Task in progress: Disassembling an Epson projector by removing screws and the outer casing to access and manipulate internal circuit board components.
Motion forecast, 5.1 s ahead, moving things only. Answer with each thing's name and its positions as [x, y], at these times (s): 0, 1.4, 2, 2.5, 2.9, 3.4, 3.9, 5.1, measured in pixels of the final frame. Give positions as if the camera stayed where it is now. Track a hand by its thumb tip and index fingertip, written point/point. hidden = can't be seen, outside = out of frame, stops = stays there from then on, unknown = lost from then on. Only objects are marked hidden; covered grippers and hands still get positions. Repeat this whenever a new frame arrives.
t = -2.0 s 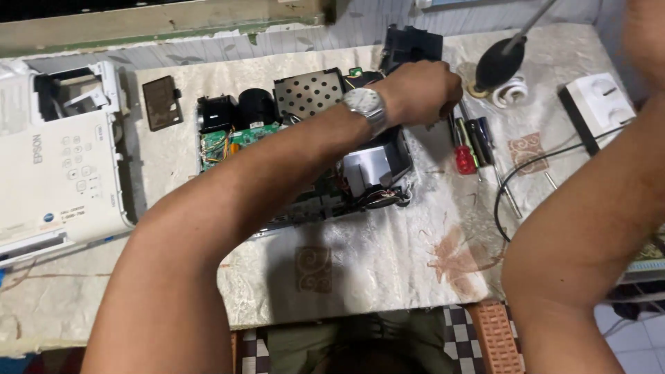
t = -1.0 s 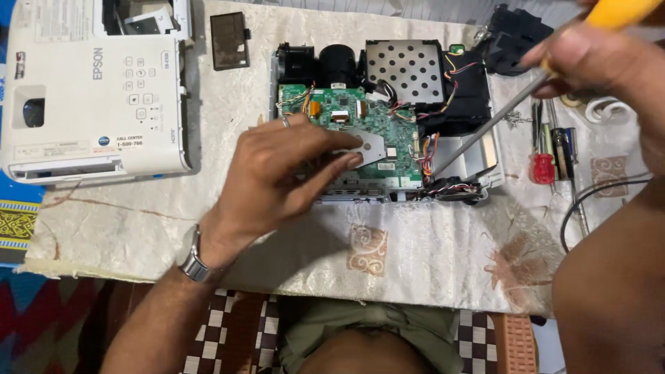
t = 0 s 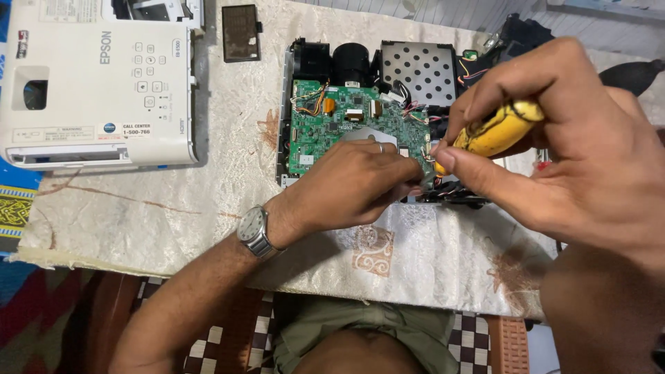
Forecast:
yellow-handled screwdriver: [468, 143] [472, 159] [484, 184] [471, 152] [478, 165] [533, 147] [557, 132] [497, 138]
left hand: [414, 191]/[408, 182] [427, 190]/[447, 169] [410, 198]/[431, 178] [428, 197]/[436, 170] [434, 201]/[422, 175] [441, 209]/[429, 190] [377, 215]/[392, 201] [383, 215]/[386, 199]
right hand: [435, 154]/[485, 101] [485, 174]/[462, 140] [483, 170]/[456, 128] [449, 161]/[458, 103] [451, 178]/[462, 116] [507, 137]/[531, 78] [558, 123]/[583, 57] [476, 143]/[483, 92]

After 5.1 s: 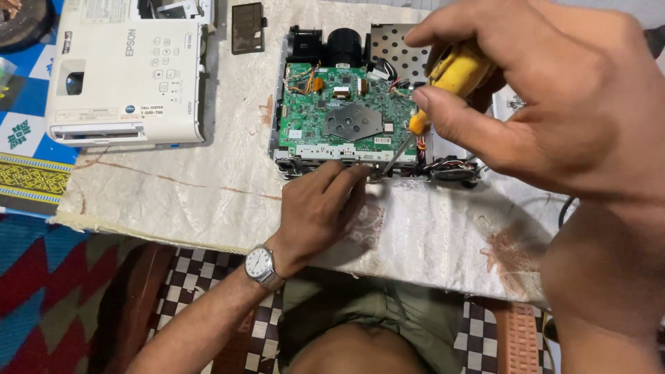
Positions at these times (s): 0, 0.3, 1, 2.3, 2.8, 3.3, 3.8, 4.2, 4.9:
yellow-handled screwdriver: [441, 85] [425, 92] [407, 107] [416, 106] [414, 101] [416, 96] [410, 105] [411, 108] [401, 95]
left hand: [364, 185]/[367, 169] [387, 167]/[392, 145] [394, 161]/[379, 158] [409, 161]/[390, 148] [406, 157]/[385, 149] [404, 157]/[384, 149] [405, 158]/[385, 153] [394, 161]/[399, 146] [412, 163]/[387, 144]
right hand: [421, 91]/[422, 40] [407, 85]/[405, 44] [411, 109]/[386, 67] [412, 101]/[396, 51] [411, 99]/[396, 46] [419, 98]/[401, 43] [412, 111]/[387, 69] [420, 124]/[380, 55] [391, 118]/[386, 49]

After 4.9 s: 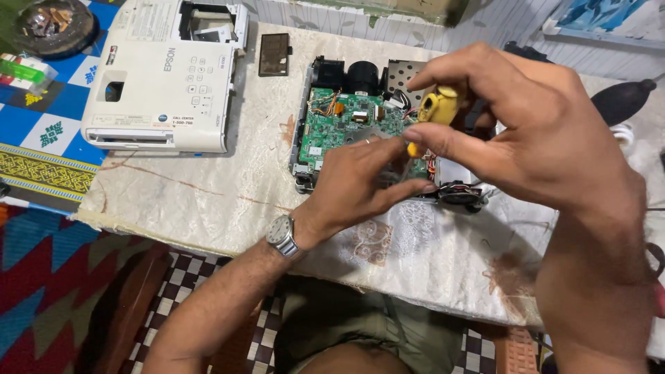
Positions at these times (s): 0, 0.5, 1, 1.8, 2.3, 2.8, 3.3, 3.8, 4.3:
yellow-handled screwdriver: [425, 121] [434, 125] [474, 122] [465, 130] [469, 127] [468, 124] [464, 120] stops
left hand: [425, 182]/[402, 164] [425, 187]/[401, 166] [393, 203]/[389, 197] [398, 193]/[392, 204] [396, 194]/[387, 195] [400, 196]/[391, 205] [397, 195]/[388, 206] [393, 199]/[391, 200] [398, 190]/[394, 195]
right hand: [415, 140]/[415, 81] [424, 130]/[430, 76] [480, 109]/[502, 34] [468, 110]/[487, 39] [471, 107]/[486, 37] [473, 104]/[488, 41] [466, 92]/[488, 61] stops

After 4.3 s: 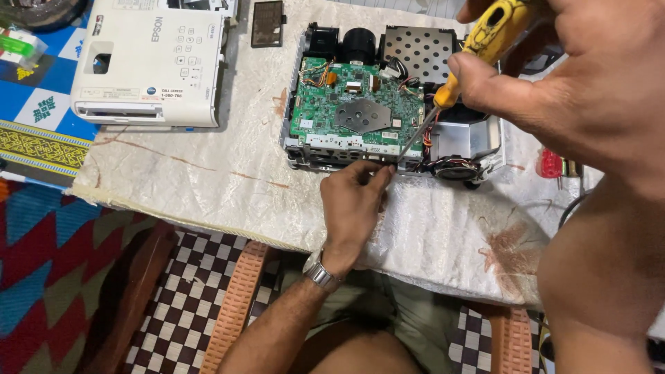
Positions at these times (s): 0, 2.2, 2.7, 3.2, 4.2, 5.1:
yellow-handled screwdriver: [452, 86] hidden [506, 15] [299, 80] [276, 90] [273, 84]
left hand: [392, 167]/[389, 173] [519, 58]/[520, 55] [360, 58]/[356, 57] [305, 127]/[320, 124] [306, 148]/[315, 140] [310, 140]/[312, 123]

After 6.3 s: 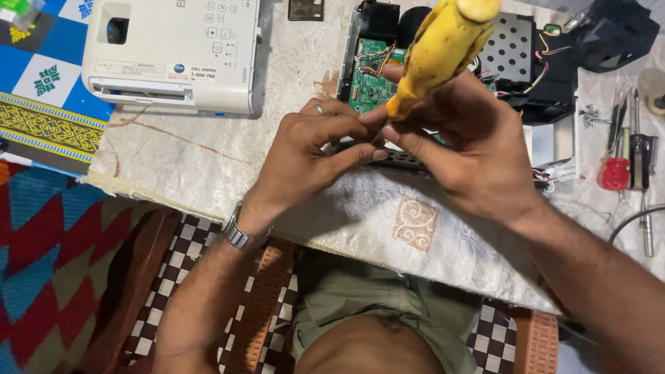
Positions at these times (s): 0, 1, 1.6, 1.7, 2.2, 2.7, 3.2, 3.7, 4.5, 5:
yellow-handled screwdriver: [406, 96] [401, 118] [401, 120] [402, 120] [399, 119] [393, 129] [395, 130] [450, 99] [416, 127] [410, 129]
left hand: [381, 152]/[371, 141] [370, 159]/[380, 136] [369, 160]/[379, 136] [368, 159]/[379, 134] [368, 160]/[379, 132] [377, 158]/[364, 150] [377, 156]/[362, 148] [370, 153]/[373, 147] [349, 171]/[350, 136] [346, 174]/[350, 133]
right hand: [383, 140]/[387, 77] [384, 156]/[387, 113] [386, 159]/[386, 116] [385, 157]/[387, 118] [384, 156]/[386, 109] [365, 162]/[366, 140] [368, 166]/[366, 147] [405, 132]/[406, 60] [384, 157]/[372, 125] [382, 157]/[368, 127]

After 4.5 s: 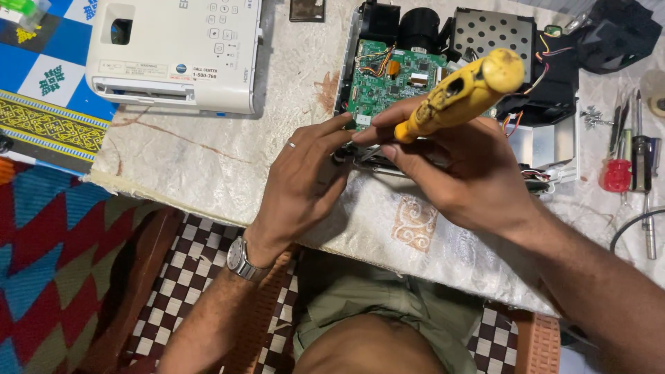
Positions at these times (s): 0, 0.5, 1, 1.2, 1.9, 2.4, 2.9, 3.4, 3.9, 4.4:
left hand: [350, 169]/[351, 133] [347, 171]/[351, 130] [350, 167]/[354, 125] [348, 167]/[353, 127] [348, 169]/[355, 126] [348, 167]/[353, 127] [348, 168]/[353, 127] [361, 163]/[357, 112] [360, 166]/[352, 114] [357, 166]/[346, 114]

